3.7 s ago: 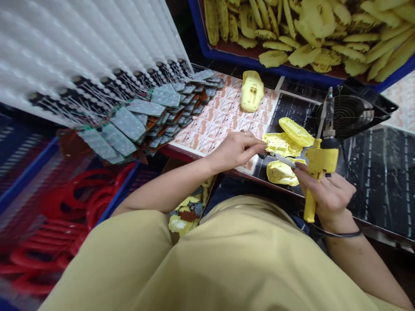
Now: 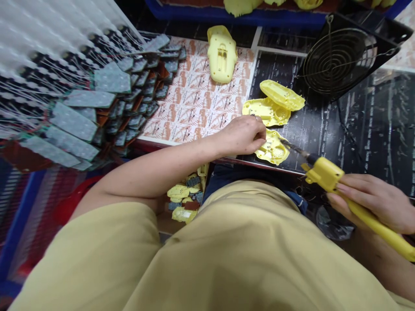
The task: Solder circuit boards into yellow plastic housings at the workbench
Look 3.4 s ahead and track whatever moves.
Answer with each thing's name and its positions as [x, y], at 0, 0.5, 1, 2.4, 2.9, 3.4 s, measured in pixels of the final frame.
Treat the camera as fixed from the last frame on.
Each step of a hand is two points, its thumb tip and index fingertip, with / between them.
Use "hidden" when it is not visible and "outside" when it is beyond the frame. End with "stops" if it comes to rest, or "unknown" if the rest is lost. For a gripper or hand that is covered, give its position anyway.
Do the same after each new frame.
yellow soldering gun: [326, 175] [321, 177] [311, 184] [322, 85] [338, 80] [304, 134]
yellow plastic housing: [269, 148] [269, 148] [269, 148] [240, 161] [184, 214] [184, 214]
yellow plastic housing: [282, 95] [282, 95] [282, 95] [282, 95] [286, 98] [268, 145]
yellow plastic housing: [222, 56] [222, 56] [222, 56] [222, 56] [220, 55] [259, 82]
left hand: [258, 139]/[260, 144] [259, 139]/[260, 143] [259, 144]/[257, 148] [224, 175]/[233, 156] [221, 75]/[210, 49] [256, 95]/[262, 90]
right hand: [326, 192]/[325, 189] [324, 191]/[327, 185] [313, 200]/[315, 196] [293, 125]/[295, 115] [299, 122]/[299, 112] [285, 159]/[282, 148]

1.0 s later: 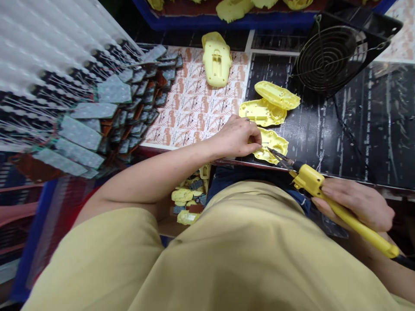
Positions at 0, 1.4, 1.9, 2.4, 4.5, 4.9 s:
yellow soldering gun: [310, 181] [315, 83] [330, 77] [301, 133] [305, 118] [291, 112]
yellow plastic housing: [268, 146] [241, 162] [188, 217] stops
yellow plastic housing: [277, 95] [277, 95] [281, 98] [266, 146] [250, 149] [252, 149]
yellow plastic housing: [217, 61] [217, 61] [214, 61] [253, 83] [250, 90] [250, 90]
brown and grey circuit board with wires: hidden hidden hidden hidden [145, 103] [253, 139]
left hand: [257, 145]/[255, 148] [224, 176]/[232, 158] [217, 79]/[205, 55] [252, 97]/[258, 91] [131, 67]/[132, 81] [259, 127]/[252, 133]
right hand: [313, 198]/[315, 194] [289, 124]/[291, 114] [294, 121]/[294, 111] [284, 158]/[279, 148] [274, 153]/[281, 132] [257, 157]/[277, 137]

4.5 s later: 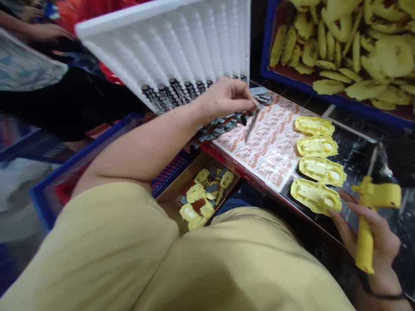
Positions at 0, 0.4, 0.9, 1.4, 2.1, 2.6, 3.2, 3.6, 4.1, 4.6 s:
yellow soldering gun: [375, 197] [366, 188] [382, 194] [365, 198] [352, 201] [407, 257] [350, 241] [354, 244] [363, 249] [367, 252]
yellow plastic housing: [315, 196] [337, 202] [337, 202] [337, 202] [317, 197] [313, 196] stops
brown and grey circuit board with wires: [251, 125] [332, 192] [338, 208] [334, 208] [272, 187] hidden hidden hidden hidden hidden
left hand: [265, 107]/[252, 111] [342, 187]/[323, 185] [326, 207]/[317, 202] [362, 206]/[331, 194] [303, 184]/[305, 188] stops
right hand: [323, 208]/[348, 196] [317, 205]/[339, 198] [312, 209]/[338, 206] [315, 206]/[325, 207] [318, 212]/[325, 208] [381, 268]/outside [344, 253]/[354, 260] [347, 258]/[357, 263] [364, 266]/[370, 267] [360, 264]/[373, 267]

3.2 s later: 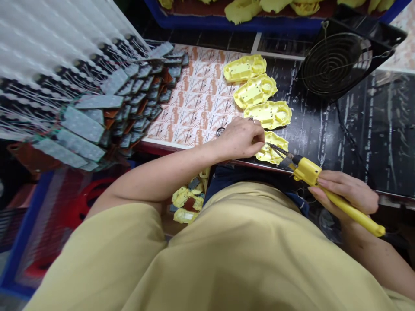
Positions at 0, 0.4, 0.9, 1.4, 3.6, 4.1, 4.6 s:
yellow soldering gun: [307, 172] [311, 172] [318, 173] [321, 175] hidden [300, 99] [291, 92]
brown and grey circuit board with wires: hidden hidden hidden hidden [101, 98] [97, 110] [89, 131]
left hand: [258, 143]/[258, 146] [258, 143]/[258, 146] [257, 143]/[258, 146] [257, 140]/[259, 145] [80, 79]/[81, 86] unknown
right hand: [306, 184]/[313, 186] [310, 186]/[315, 187] [322, 186]/[326, 185] [318, 187]/[326, 185] unknown

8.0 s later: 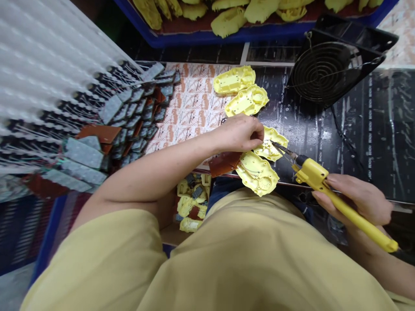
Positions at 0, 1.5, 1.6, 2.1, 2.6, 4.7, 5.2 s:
yellow soldering gun: [312, 175] [309, 169] [319, 170] [325, 161] [347, 168] hidden [298, 127]
yellow plastic housing: [246, 102] [246, 102] [246, 102] [246, 102] [246, 102] hidden [266, 158]
brown and grey circuit board with wires: hidden hidden hidden hidden hidden [105, 101] [257, 152]
left hand: [255, 141]/[258, 144] [259, 141]/[259, 148] [259, 141]/[259, 147] [259, 141]/[261, 145] [233, 172]/[247, 152] [96, 113]/[105, 123] [239, 163]/[239, 153]
right hand: [310, 188]/[319, 184] [309, 186]/[320, 188] [319, 188]/[326, 187] [323, 173]/[334, 164] [344, 180]/[360, 171] unknown

